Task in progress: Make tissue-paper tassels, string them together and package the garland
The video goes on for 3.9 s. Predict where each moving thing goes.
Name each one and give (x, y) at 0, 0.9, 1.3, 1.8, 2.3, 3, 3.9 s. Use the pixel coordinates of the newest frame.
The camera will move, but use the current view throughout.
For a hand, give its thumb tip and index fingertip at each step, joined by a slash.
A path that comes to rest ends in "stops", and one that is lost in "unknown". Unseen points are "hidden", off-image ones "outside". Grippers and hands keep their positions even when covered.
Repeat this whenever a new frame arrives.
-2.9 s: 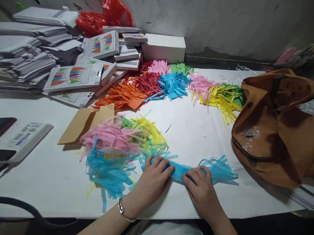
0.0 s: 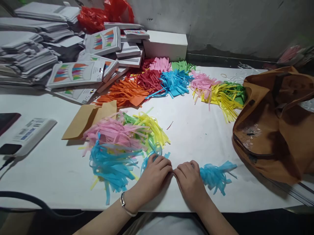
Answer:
light blue tissue-paper tassel: (174, 172) (180, 171) (179, 172) (200, 205) (230, 194) (224, 173) (206, 195)
left hand: (171, 171)/(172, 174) (171, 170)/(173, 175) (174, 168)/(176, 171) (197, 188)/(194, 193) (229, 184)/(225, 191) (263, 135)/(261, 131) (205, 150)/(201, 151)
right hand: (176, 173)/(174, 176) (190, 173)/(183, 172) (188, 174)/(181, 173) (199, 194)/(195, 187) (233, 189)/(218, 186) (238, 171)/(225, 170) (214, 169)/(206, 173)

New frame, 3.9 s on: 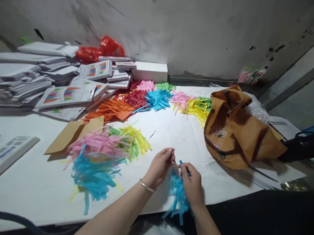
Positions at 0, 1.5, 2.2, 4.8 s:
light blue tissue-paper tassel: (179, 191) (178, 201) outside (84, 171)
left hand: (174, 150)/(174, 153) (161, 219)/(159, 215) outside unknown
right hand: (184, 166)/(180, 173) (183, 172)/(180, 174) outside (93, 162)/(96, 160)

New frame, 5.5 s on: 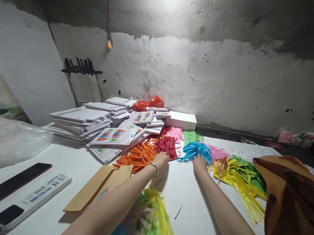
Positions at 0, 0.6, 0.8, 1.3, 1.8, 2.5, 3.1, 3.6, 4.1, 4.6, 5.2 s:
light blue tissue-paper tassel: outside (109, 214) stops
right hand: (189, 160)/(190, 156) (164, 162)/(165, 158) (169, 160)/(171, 158) (172, 161)/(174, 158) (169, 159)/(170, 158) (173, 157)/(175, 158) (171, 158)/(172, 157) (170, 158)/(171, 158) (177, 156)/(178, 156) (175, 157)/(176, 157) (172, 157)/(173, 157)

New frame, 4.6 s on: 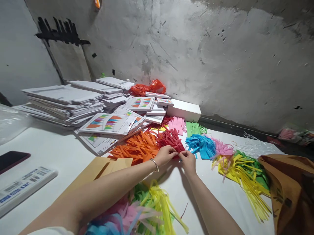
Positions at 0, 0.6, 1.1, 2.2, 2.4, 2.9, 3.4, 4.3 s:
red fringed tissue sheet: hidden hidden hidden hidden hidden hidden (172, 140) (179, 147)
stack of red fringed tissue sheets: (170, 140) (170, 141) (169, 140) (170, 140) (169, 140) (171, 142) (170, 140) (172, 147)
left hand: (177, 152)/(176, 153) (176, 150)/(175, 149) (177, 152)/(176, 153) (177, 152)/(175, 153) (177, 152)/(175, 153) (170, 152)/(171, 149) (175, 157)/(174, 156) (170, 138)/(169, 139)
right hand: (179, 150)/(180, 150) (176, 150)/(176, 150) (176, 150)/(177, 149) (176, 150)/(176, 151) (176, 151)/(176, 150) (183, 150)/(183, 149) (180, 155)/(179, 146) (194, 157)/(195, 154)

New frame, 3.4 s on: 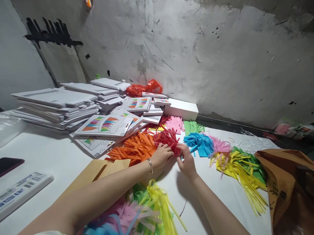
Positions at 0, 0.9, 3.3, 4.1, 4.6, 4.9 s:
red fringed tissue sheet: (169, 140) (177, 146) outside outside outside outside
stack of red fringed tissue sheets: (167, 140) (174, 141) stops
left hand: (173, 157)/(172, 155) (167, 137)/(166, 138) outside outside outside outside
right hand: (177, 154)/(177, 146) (192, 156)/(193, 153) unknown

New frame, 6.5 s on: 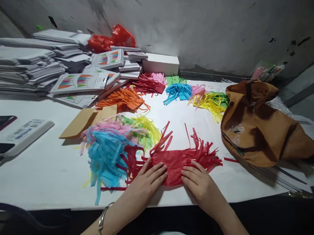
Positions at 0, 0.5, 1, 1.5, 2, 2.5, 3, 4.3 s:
red fringed tissue sheet: (173, 166) (172, 168) (169, 169) (166, 168) (168, 175) (168, 174) (167, 176) (164, 177)
left hand: (156, 182)/(170, 174) (161, 176)/(168, 176) (158, 156)/(155, 162) (159, 153)/(157, 156) (164, 170)/(163, 173) (158, 158)/(156, 163) (162, 164)/(164, 164) (163, 167)/(161, 170)
right hand: (187, 181)/(179, 179) (185, 177)/(177, 176) (180, 157)/(181, 161) (177, 162)/(173, 163) (173, 168)/(171, 171) (178, 158)/(179, 162) (169, 164)/(169, 169) (166, 167)/(166, 171)

